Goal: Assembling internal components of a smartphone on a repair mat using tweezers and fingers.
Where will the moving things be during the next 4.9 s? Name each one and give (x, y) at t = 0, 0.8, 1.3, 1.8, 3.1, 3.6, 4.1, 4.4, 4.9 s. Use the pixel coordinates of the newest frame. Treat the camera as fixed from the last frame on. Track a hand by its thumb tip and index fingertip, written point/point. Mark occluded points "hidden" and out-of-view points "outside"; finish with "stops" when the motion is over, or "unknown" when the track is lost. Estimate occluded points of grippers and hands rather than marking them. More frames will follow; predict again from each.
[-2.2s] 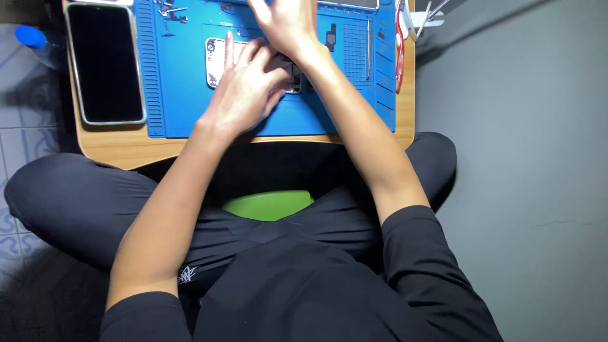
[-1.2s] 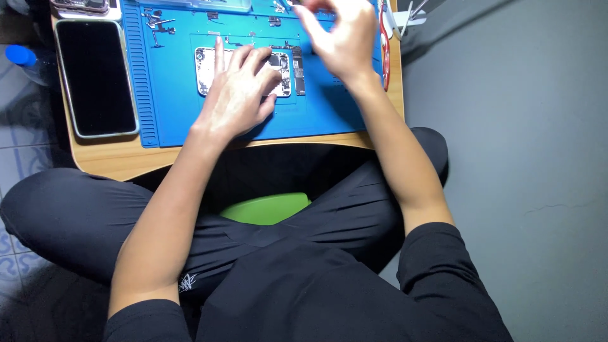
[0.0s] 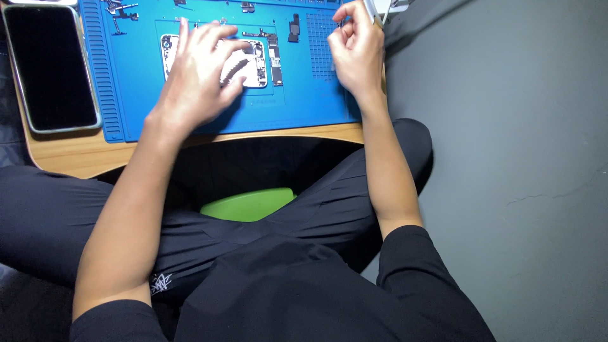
metal tweezers: (341, 27) (298, 79) (296, 88) (287, 93) (295, 81) (298, 79) (306, 94) (302, 94) (301, 91)
left hand: (243, 77)/(246, 45) (226, 58)/(229, 40) (222, 61)/(225, 52) (227, 72)/(233, 65) (249, 91)/(251, 83) (257, 87)/(252, 86) (262, 78)/(255, 71) stops
right hand: (340, 30)/(335, 24) (282, 87)/(283, 83) (271, 93)/(274, 95) (263, 97)/(269, 97) (270, 84)/(271, 87) (275, 80)/(275, 83) (282, 85)/(283, 82) (279, 88)/(279, 83) (277, 85)/(278, 82)

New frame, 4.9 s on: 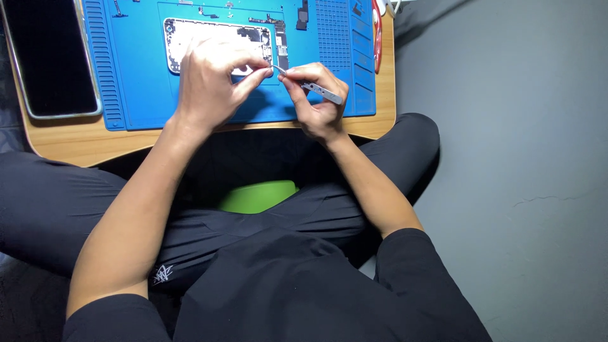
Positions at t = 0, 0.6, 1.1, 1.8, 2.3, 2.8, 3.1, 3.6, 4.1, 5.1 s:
metal tweezers: (310, 85) (315, 81) (313, 78) (316, 74) (315, 74) (310, 84) (314, 77) (318, 66) stops
right hand: (285, 79)/(286, 76) (290, 75)/(292, 70) (288, 73)/(291, 67) (294, 72)/(294, 70) (295, 71)/(294, 70) (288, 80)/(289, 79) (295, 74)/(297, 72) (302, 62)/(302, 66) stops

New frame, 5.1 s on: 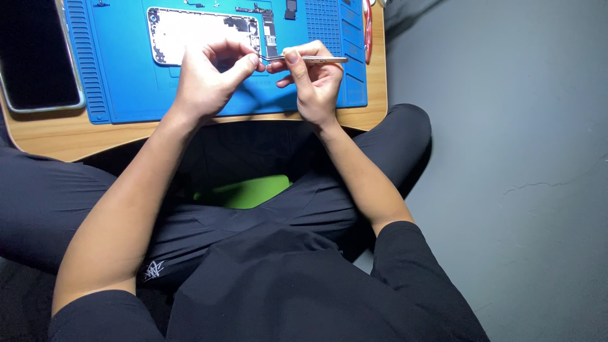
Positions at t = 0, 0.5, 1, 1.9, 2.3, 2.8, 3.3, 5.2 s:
metal tweezers: (308, 59) (296, 62) (291, 61) (289, 64) (288, 64) (295, 66) (293, 70) hidden
left hand: (259, 58)/(257, 58) (243, 61)/(238, 58) stops
right hand: (289, 54)/(287, 55) (276, 55)/(271, 59) (269, 57)/(268, 58) (267, 59)/(267, 60) (267, 60)/(268, 60) (274, 59)/(273, 59) (275, 59)/(276, 59) outside

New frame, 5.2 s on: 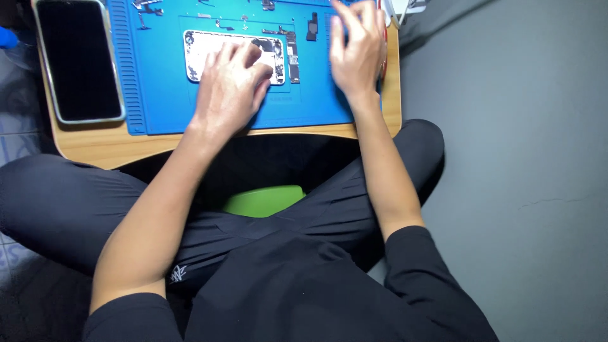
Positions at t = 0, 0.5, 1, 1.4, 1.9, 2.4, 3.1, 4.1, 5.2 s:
small blue precision screwdriver: hidden hidden hidden (313, 67) (295, 68) (294, 54) (291, 55) (290, 57) (281, 57)

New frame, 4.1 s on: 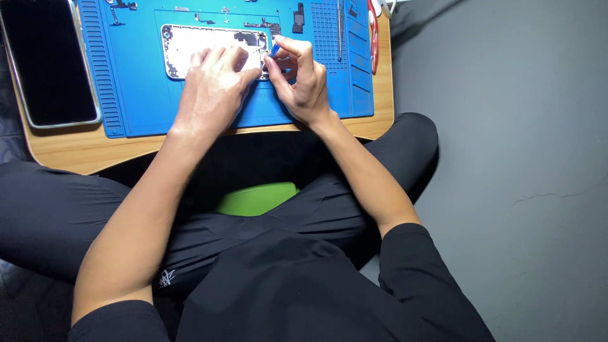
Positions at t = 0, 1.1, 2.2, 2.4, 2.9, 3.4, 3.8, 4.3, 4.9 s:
right hand: (266, 63)/(279, 40) (266, 56)/(264, 44) (263, 54)/(265, 44) (265, 51)/(263, 38) (264, 53)/(267, 48) (269, 52)/(265, 36) (269, 50)/(267, 39) (265, 51)/(269, 44) (263, 53)/(270, 45)

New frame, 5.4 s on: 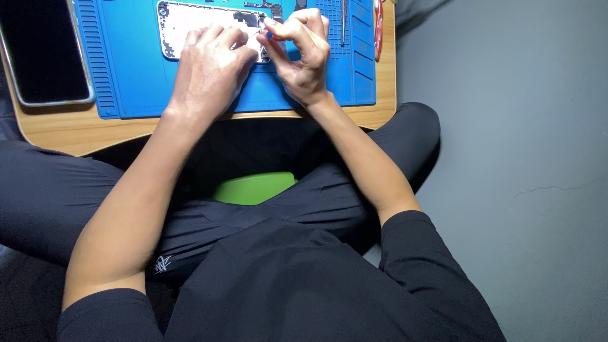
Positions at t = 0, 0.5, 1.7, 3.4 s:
small blue precision screwdriver: (269, 35) (272, 35) (309, 24) outside
left hand: (254, 53)/(250, 54) (255, 52)/(249, 55) (247, 59)/(249, 53) outside
right hand: (258, 36)/(267, 27) (259, 36)/(273, 32) (301, 24)/(319, 10) outside

